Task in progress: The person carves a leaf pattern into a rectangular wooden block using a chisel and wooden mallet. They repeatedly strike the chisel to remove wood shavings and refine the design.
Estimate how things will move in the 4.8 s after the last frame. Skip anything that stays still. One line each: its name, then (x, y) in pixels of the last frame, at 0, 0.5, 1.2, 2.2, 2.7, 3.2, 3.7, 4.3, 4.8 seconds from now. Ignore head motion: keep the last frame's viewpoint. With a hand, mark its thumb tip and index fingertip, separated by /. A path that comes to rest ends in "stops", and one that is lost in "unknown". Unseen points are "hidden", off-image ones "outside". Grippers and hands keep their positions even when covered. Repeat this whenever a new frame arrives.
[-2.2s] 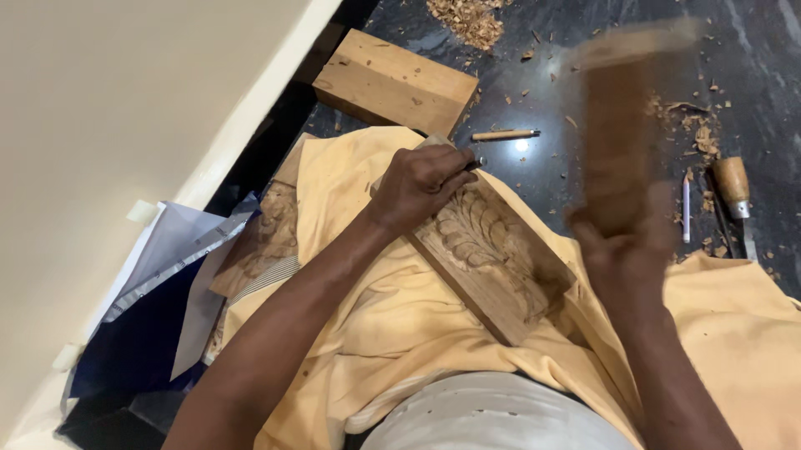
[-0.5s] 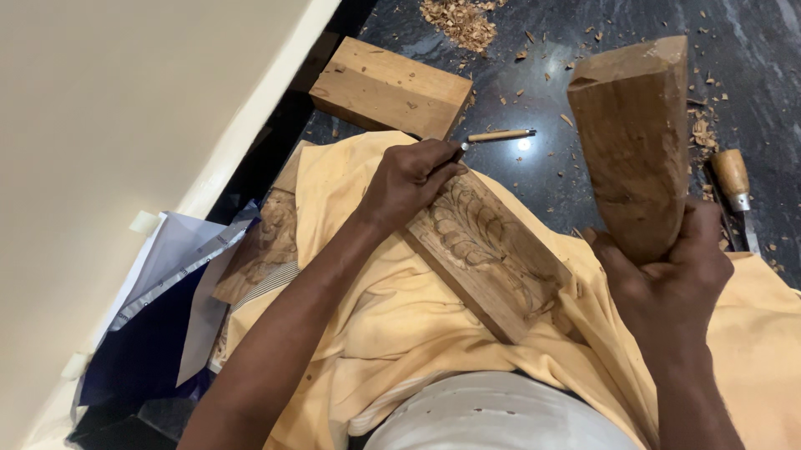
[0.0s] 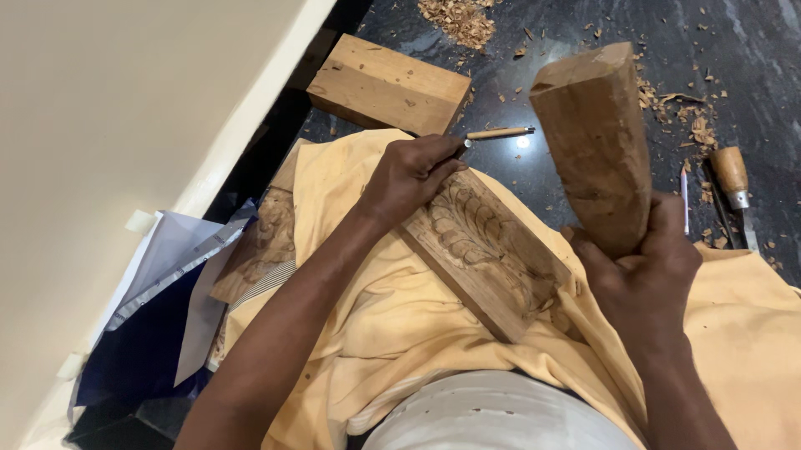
wooden block mallet: (598, 150) (594, 145) (596, 129) (661, 136) (664, 142) (663, 128) (649, 139) (634, 155) (522, 186)
small metal chisel: (461, 149) (458, 145) (460, 151) (459, 157) (429, 135) (456, 152) (417, 135) (447, 145) (456, 157)
left hand: (463, 164)/(462, 144) (461, 161)/(460, 143) (461, 166)/(462, 148) (459, 169)/(459, 151) (434, 143)/(435, 130) (457, 163)/(458, 144) (431, 141)/(428, 127) (452, 154)/(451, 144) (457, 165)/(459, 151)
right hand: (570, 230)/(627, 208) (566, 225)/(619, 203) (557, 211)/(612, 193) (574, 218)/(639, 202) (617, 222)/(681, 210) (612, 218)/(687, 203) (610, 219)/(674, 203) (601, 228)/(666, 208) (552, 244)/(582, 210)

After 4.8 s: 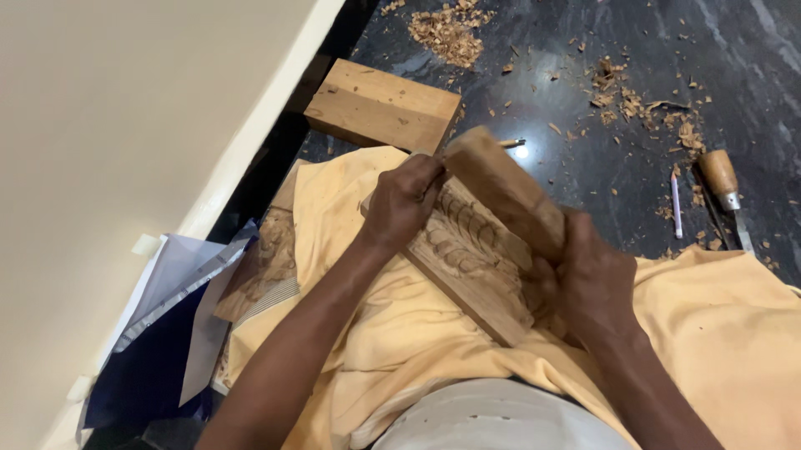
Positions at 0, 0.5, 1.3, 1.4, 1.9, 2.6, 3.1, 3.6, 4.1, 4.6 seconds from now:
wooden block mallet: (507, 194) (560, 202) (577, 222) (576, 222) (564, 228) (591, 209) (518, 115) (520, 150) (598, 142) (485, 142)
small metal chisel: (442, 169) (390, 132) (366, 149) (364, 155) (395, 165) (427, 163) (429, 171) (420, 175) (422, 160) (430, 169)
wooden block with leaf carving: (467, 249) (465, 245) (463, 248) (461, 249) (457, 248) (451, 252) stops
left hand: (443, 177)/(444, 163) (398, 134)/(403, 136) (384, 154)/(385, 146) (379, 158)/(381, 150) (409, 174)/(408, 163) (431, 182)/(431, 171) (432, 189)/(432, 173) (420, 183)/(413, 161) (429, 179)/(427, 164) (431, 190)/(430, 171)
right hand: (539, 249)/(564, 215) (545, 262)/(560, 243) (561, 279)/(567, 258) (560, 281)/(565, 259) (555, 283)/(558, 262) (565, 275)/(576, 258) (519, 192)/(556, 133) (529, 220)/(553, 156) (566, 222)/(609, 172) (518, 198)/(539, 124)

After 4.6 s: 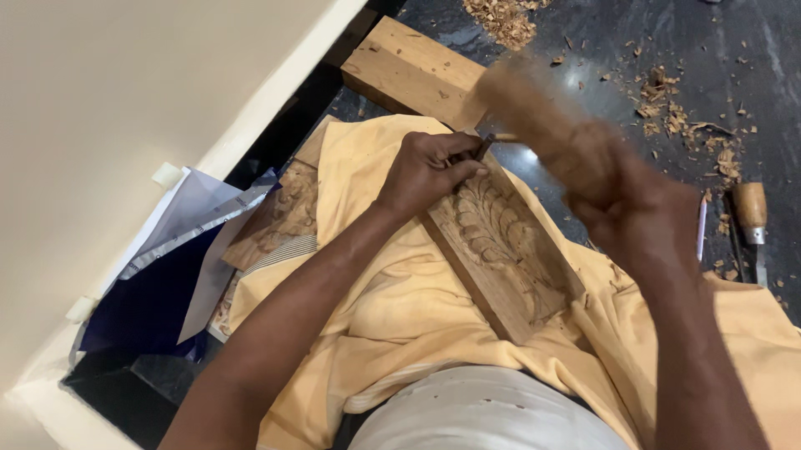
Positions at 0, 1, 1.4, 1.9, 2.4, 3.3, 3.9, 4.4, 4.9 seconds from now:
wooden block mallet: (548, 129) (654, 170) (680, 129) (682, 119) (618, 124) (640, 189) (545, 176) (733, 135) (734, 142)
small metal chisel: (483, 148) (478, 133) (483, 143) (481, 146) (489, 159) (475, 145) (486, 176) (468, 149) (473, 156)
left hand: (479, 170)/(482, 149) (483, 156)/(484, 132) (486, 166)/(485, 141) (486, 170)/(482, 148) (481, 178)/(485, 151) (480, 170)/(475, 154) (483, 188)/(487, 167) (476, 170)/(474, 147) (478, 175)/(475, 149)
right hand: (570, 193)/(613, 119) (604, 244)/(668, 188) (606, 217)/(675, 167) (606, 210)/(681, 150) (579, 206)/(646, 150) (599, 256)/(660, 206) (566, 239)/(616, 167) (632, 228)/(717, 198) (633, 235)/(716, 209)

